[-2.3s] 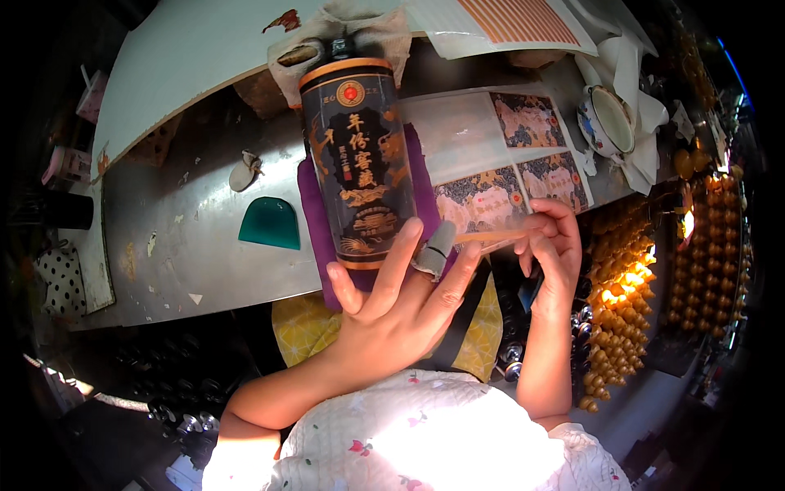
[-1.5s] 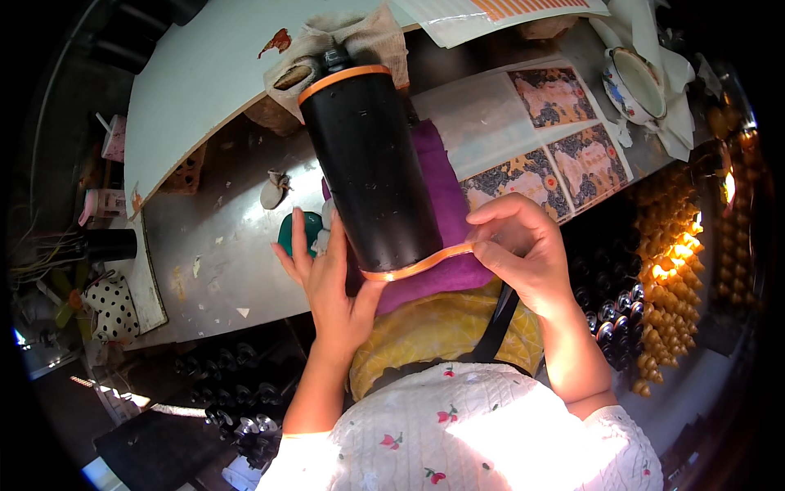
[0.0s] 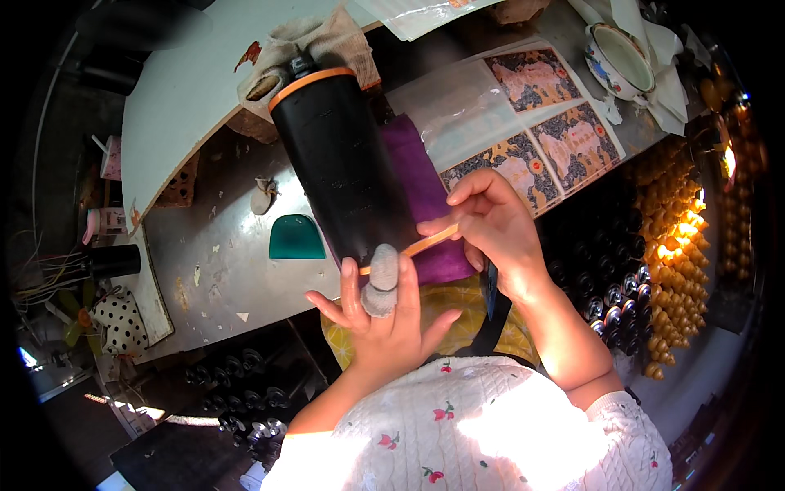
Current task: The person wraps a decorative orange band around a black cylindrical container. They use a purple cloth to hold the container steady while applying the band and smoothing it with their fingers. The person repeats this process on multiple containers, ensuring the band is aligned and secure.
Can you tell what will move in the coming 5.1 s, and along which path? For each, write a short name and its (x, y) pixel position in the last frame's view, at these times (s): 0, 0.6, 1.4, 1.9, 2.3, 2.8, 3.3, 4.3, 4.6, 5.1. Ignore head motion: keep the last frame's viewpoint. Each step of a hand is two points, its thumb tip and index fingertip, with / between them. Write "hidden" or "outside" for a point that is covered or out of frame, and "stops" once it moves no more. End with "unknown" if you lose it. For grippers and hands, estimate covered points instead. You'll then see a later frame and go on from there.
orange decorative band: (415, 248) (407, 256) (417, 254) (409, 252) (399, 254) (390, 258) (381, 263) (384, 269) (380, 268) (389, 265)
blue and black scraper: (491, 288) (495, 306) (514, 297) (494, 270) (488, 277) (470, 300) hidden hidden hidden (480, 242)
left hand: (451, 315)/(389, 258) (415, 313)/(331, 273) (427, 310)/(341, 265) (429, 318)/(346, 271) (457, 314)/(427, 256) (393, 265)/(300, 203) (397, 268)/(301, 200) (390, 262)/(305, 202) (391, 260)/(306, 204) (384, 266)/(344, 231)
right hand: (460, 222)/(453, 202) (468, 233)/(468, 213) (489, 230)/(490, 199) (465, 203)/(463, 182) (456, 214)/(455, 190) (434, 245)/(435, 217) (421, 266)/(406, 234) (429, 278)/(413, 251) (426, 289)/(414, 248) (483, 249)/(493, 205)

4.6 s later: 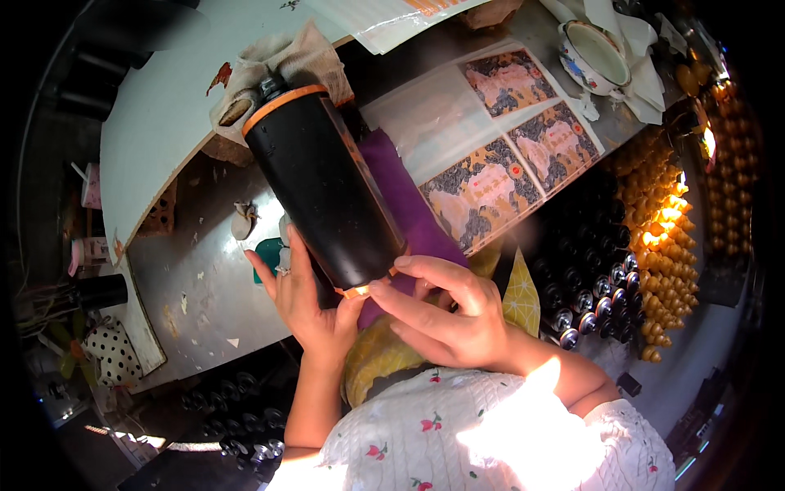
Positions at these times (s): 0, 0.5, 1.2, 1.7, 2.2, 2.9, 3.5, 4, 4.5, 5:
orange decorative band: (364, 290) (374, 285) (377, 285) (366, 290) (373, 286) (368, 291) (374, 284) (382, 281) (379, 284) (390, 280)
blue and black scraper: hidden (463, 255) (463, 277) hidden hidden hidden (416, 330) (422, 331) stops
left hand: (376, 280)/(285, 230) (369, 286)/(326, 256) (374, 290)/(335, 277) (388, 325)/(334, 293) (413, 334)/(346, 284) (422, 329)/(366, 284) (425, 333)/(355, 284) (433, 333)/(370, 282) (434, 332)/(364, 278) (436, 329)/(384, 281)
right hand: (413, 306)/(397, 269) (467, 261)/(474, 218) (465, 284)/(468, 248) (412, 305)/(386, 277) (406, 284)/(385, 281) (381, 297)/(361, 279) (405, 278)/(390, 238) (410, 279)/(392, 248) (401, 279)/(387, 243) (410, 271)/(389, 244)

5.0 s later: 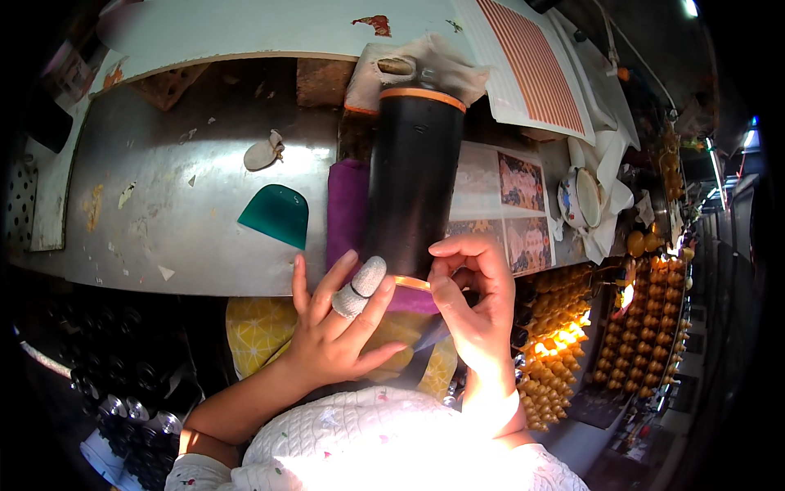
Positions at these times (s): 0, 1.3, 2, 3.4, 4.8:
black bottle with gold decorated label: (413, 182) (413, 182) (413, 182) (397, 180) (383, 176)
orange decorative band: (408, 282) (404, 273) (379, 273) (369, 277) (362, 282)
blue and black scraper: (435, 333) hidden hidden (436, 287) (425, 287)
left hand: (400, 343)/(391, 281) (385, 323)/(405, 285) (373, 326)/(381, 304) (375, 275)/(350, 171) (368, 280)/(342, 177)
right hand: (435, 281)/(438, 252) (413, 321)/(432, 272) (432, 313)/(445, 270) (430, 282)/(453, 260) (419, 281)/(442, 259)

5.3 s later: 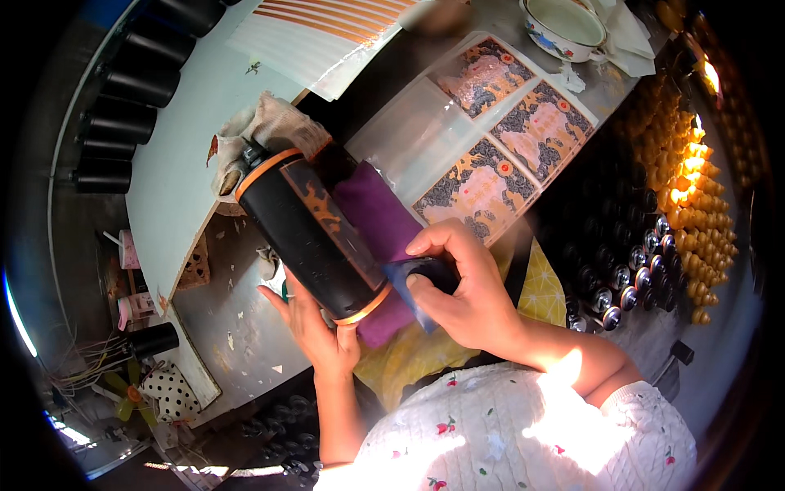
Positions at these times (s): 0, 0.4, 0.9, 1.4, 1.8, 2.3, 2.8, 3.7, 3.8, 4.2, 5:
black bottle with gold decorated label: (312, 233) (316, 233) (324, 229) (331, 221) (335, 219) (334, 219) stops
orange decorative band: (367, 309) (369, 306) (377, 301) (385, 296) (386, 295) (391, 293) stops
blue and black scraper: (417, 286) (437, 268) (414, 326) (462, 310) (440, 322) (436, 323) (445, 316) (455, 298) (456, 301) (439, 313) (440, 316)
left hand: (380, 309)/(292, 265) (378, 319)/(283, 268) (371, 291)/(300, 257) (393, 319)/(305, 277) (381, 301)/(325, 276) (387, 299)/(329, 273) (389, 299)/(324, 274) (379, 304)/(323, 251) (370, 310)/(321, 259) (382, 296)/(310, 252) (393, 296)/(305, 256)
right hand: (418, 281)/(416, 252) (435, 275)/(433, 241) (413, 329)/(407, 321) (452, 276)/(446, 277) (422, 288)/(408, 245) (414, 289)/(404, 236) (427, 262)/(418, 231) (444, 263)/(425, 222) (440, 260)/(424, 219) (405, 304)/(405, 222) (414, 293)/(402, 215)

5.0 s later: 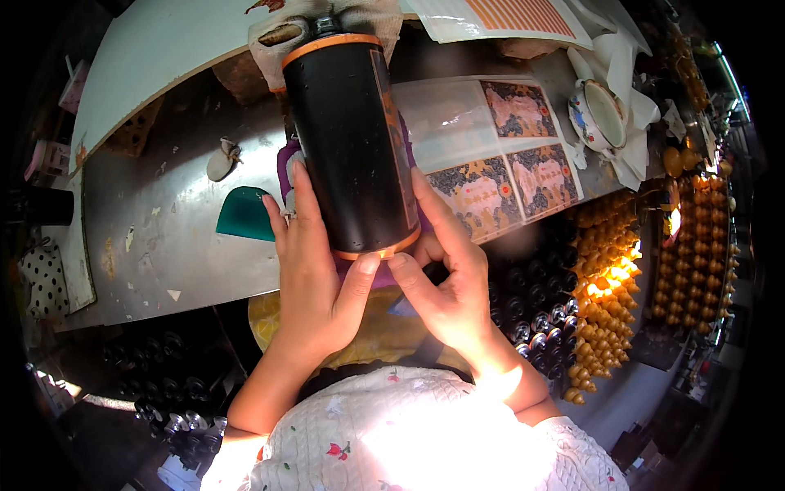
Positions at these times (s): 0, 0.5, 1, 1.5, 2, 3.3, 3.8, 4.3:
left hand: (385, 254)/(296, 167) (396, 248)/(296, 166) (385, 318)/(325, 238) (400, 322)/(341, 244) (404, 323)/(331, 243) (413, 303)/(392, 239) (392, 311)/(354, 248) (395, 307)/(368, 249)
right hand: (392, 261)/(422, 177) (392, 261)/(422, 177) (375, 273)/(424, 176) (370, 261)/(423, 175) (405, 234)/(421, 176) (423, 236)/(421, 178) (405, 248)/(417, 182) (409, 248)/(413, 186)

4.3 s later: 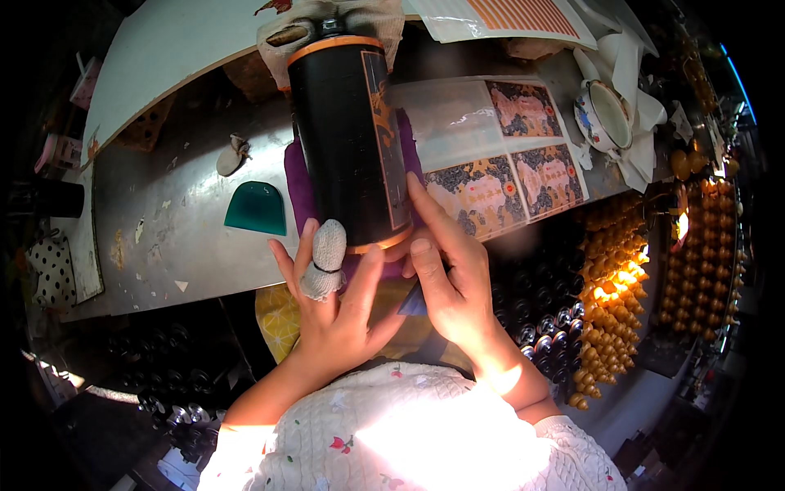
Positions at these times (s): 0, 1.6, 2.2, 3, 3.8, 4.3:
black bottle with gold decorated label: (351, 142) (348, 145) (413, 222) (483, 391) (459, 375) hidden
blue and black scraper: (415, 300) (483, 201) (467, 225) (472, 403) (444, 379) (489, 357)
left hand: (398, 302)/(372, 242) (383, 177)/(272, 88) (409, 288)/(280, 125) (491, 294)/(472, 109) (471, 250)/(425, 63) (335, 216)/(263, 125)
right hand: (413, 243)/(417, 182) (472, 118)/(444, 79) (457, 160)/(446, 134) (487, 397)/(486, 401) (460, 376)/(456, 379) (527, 344)/(518, 337)

